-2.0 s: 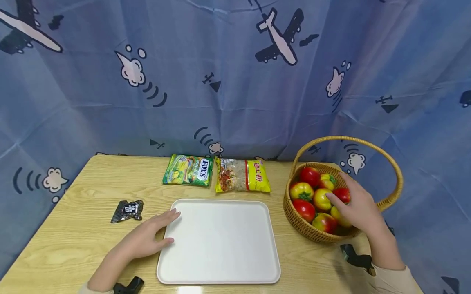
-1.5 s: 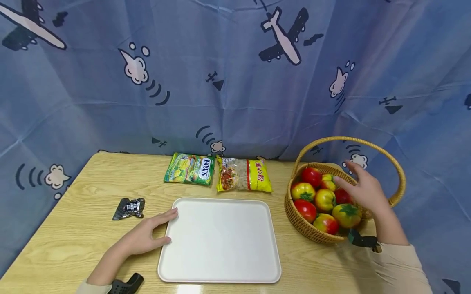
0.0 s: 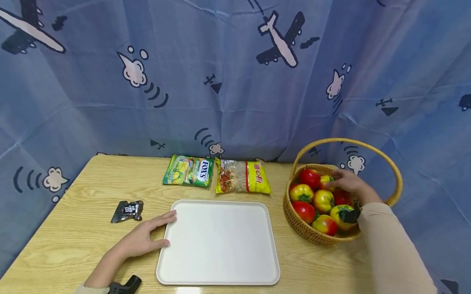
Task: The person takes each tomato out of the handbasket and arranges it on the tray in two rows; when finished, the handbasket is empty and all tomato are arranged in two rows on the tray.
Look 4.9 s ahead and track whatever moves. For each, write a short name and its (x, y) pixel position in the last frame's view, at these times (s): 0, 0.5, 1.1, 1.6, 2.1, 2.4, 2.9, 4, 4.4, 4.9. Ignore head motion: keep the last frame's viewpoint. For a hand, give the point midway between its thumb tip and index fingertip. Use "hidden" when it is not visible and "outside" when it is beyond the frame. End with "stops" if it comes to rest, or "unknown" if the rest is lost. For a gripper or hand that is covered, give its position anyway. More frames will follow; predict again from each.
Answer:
yellow-red tomato: (327, 182) (326, 182) (327, 182) (329, 180) (333, 177) (335, 176) (330, 173) (285, 178) (260, 178) (227, 176)
right hand: (335, 177) (334, 181) (335, 181) (336, 179) (341, 174) (341, 172) (334, 169) (291, 174) (267, 174) (233, 173)

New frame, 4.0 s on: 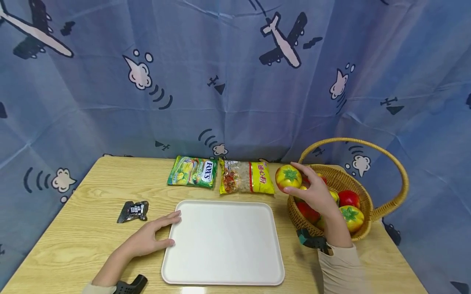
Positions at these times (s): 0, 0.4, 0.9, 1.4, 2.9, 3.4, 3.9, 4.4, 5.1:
yellow-red tomato: (288, 178) (263, 178) (230, 176) (206, 193) (199, 207) stops
right hand: (295, 174) (270, 174) (237, 173) (211, 190) (207, 204) (212, 197) (232, 183) (263, 176) (323, 176)

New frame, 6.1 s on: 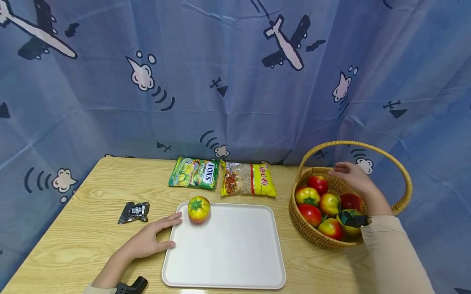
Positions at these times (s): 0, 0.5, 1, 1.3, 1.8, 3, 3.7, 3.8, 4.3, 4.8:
yellow-red tomato: (318, 185) (318, 185) (318, 185) (317, 185) (316, 185) (322, 177) (302, 180) (299, 179) (275, 179) (256, 180)
right hand: (338, 167) (331, 173) (326, 180) (328, 184) (325, 186) (329, 173) (310, 177) (307, 176) (283, 177) (265, 179)

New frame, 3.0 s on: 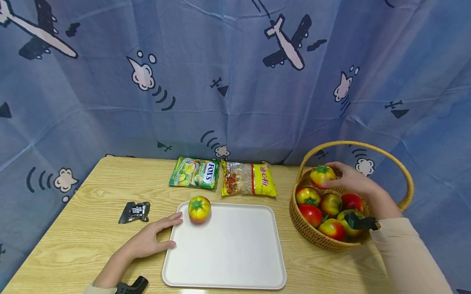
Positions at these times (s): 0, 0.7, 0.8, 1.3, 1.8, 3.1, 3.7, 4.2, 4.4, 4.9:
yellow-red tomato: (322, 177) (303, 180) (299, 180) (275, 180) (256, 181) (224, 207) (220, 210) stops
right hand: (330, 173) (311, 177) (307, 177) (284, 177) (265, 179) (231, 203) (229, 207) (230, 207) (231, 206) (237, 200)

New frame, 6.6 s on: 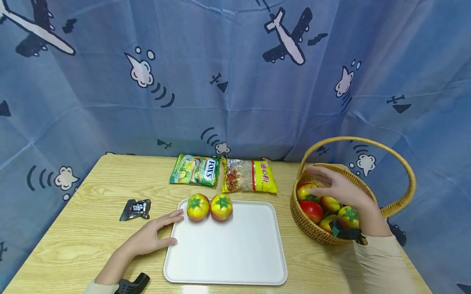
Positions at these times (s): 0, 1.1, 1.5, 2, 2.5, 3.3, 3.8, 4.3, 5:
yellow-red tomato: (307, 192) (307, 192) (308, 193) (308, 192) (308, 192) (311, 186) (316, 178) (317, 179) (299, 186)
right hand: (315, 178) (319, 189) (318, 190) (316, 192) (317, 191) (320, 184) (323, 174) (323, 175) (307, 183)

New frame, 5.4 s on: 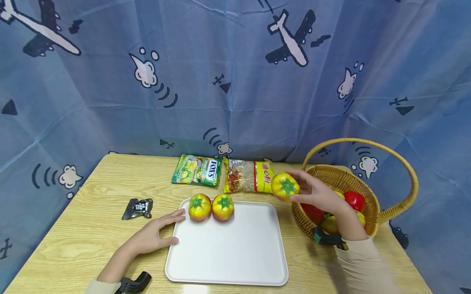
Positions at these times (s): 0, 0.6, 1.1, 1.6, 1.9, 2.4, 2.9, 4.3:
yellow-red tomato: (285, 187) (261, 194) (249, 199) (245, 205) stops
right hand: (294, 184) (271, 190) (258, 195) (255, 201) (253, 203) (255, 204) (264, 197) (342, 186)

